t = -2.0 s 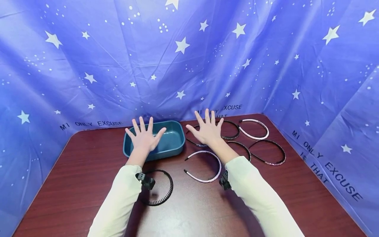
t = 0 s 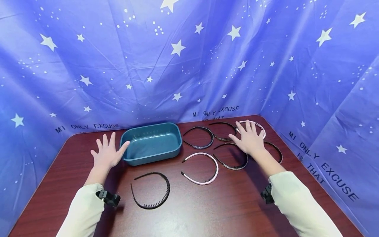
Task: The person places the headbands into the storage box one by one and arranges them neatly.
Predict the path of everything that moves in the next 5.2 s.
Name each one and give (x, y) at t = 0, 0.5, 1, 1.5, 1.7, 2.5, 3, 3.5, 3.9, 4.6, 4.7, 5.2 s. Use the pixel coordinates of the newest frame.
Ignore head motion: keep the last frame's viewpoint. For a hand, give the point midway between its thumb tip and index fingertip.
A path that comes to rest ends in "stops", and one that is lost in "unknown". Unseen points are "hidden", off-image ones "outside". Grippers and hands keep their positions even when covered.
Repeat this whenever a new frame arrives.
black headband with pink beads: (268, 154) (268, 154) (268, 154) (268, 154) (268, 154) (264, 154) (265, 154) (266, 147) (257, 144) (246, 140) (244, 140) (236, 137)
right hand: (236, 128) (249, 131) (263, 138) (276, 143) (279, 146) (282, 151) (284, 150) (285, 143) (276, 137) (264, 133) (262, 132) (254, 130)

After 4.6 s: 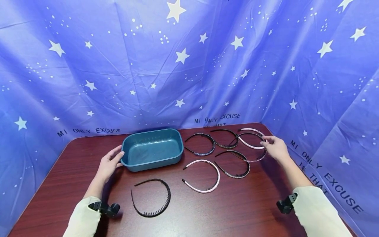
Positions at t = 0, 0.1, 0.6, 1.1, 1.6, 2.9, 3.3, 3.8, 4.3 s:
black headband with pink beads: (249, 147) (246, 147) (239, 144) (231, 142) (226, 140) (209, 140) (204, 140) (198, 138) (190, 140)
right hand: (266, 140) (264, 140) (257, 137) (248, 135) (243, 134) (226, 132) (220, 131) (214, 129) (206, 131)

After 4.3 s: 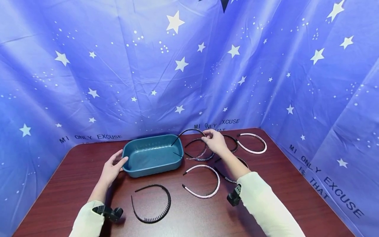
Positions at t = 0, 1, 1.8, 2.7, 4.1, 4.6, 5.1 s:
black headband with pink beads: (190, 144) (183, 147) (177, 146) (170, 147) (165, 150) stops
right hand: (205, 136) (197, 138) (192, 139) (185, 139) (178, 142) (177, 144) (176, 145)

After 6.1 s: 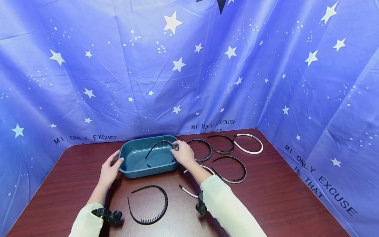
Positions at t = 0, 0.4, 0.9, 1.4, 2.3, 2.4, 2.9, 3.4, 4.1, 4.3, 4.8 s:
right hand: (173, 147) (173, 148) (173, 148) (173, 148) (173, 148) (174, 148) (181, 149) (189, 149) (201, 150) (205, 150) (215, 150)

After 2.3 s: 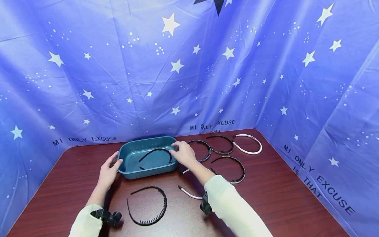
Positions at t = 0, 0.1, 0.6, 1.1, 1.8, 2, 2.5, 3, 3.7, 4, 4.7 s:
right hand: (172, 149) (173, 149) (180, 150) (188, 149) (200, 151) (204, 151) (214, 151) (224, 151) (234, 155) (239, 158) (243, 163)

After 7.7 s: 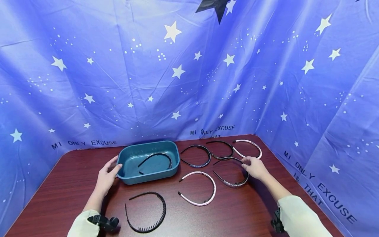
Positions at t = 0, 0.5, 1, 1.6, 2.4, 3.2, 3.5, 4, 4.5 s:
black headband with silver beads: (230, 172) (229, 170) (227, 168) (225, 166) (219, 163) (216, 161) (215, 160) (212, 159) (208, 157)
right hand: (245, 165) (243, 162) (242, 160) (240, 158) (234, 154) (230, 152) (229, 151) (226, 149) (222, 148)

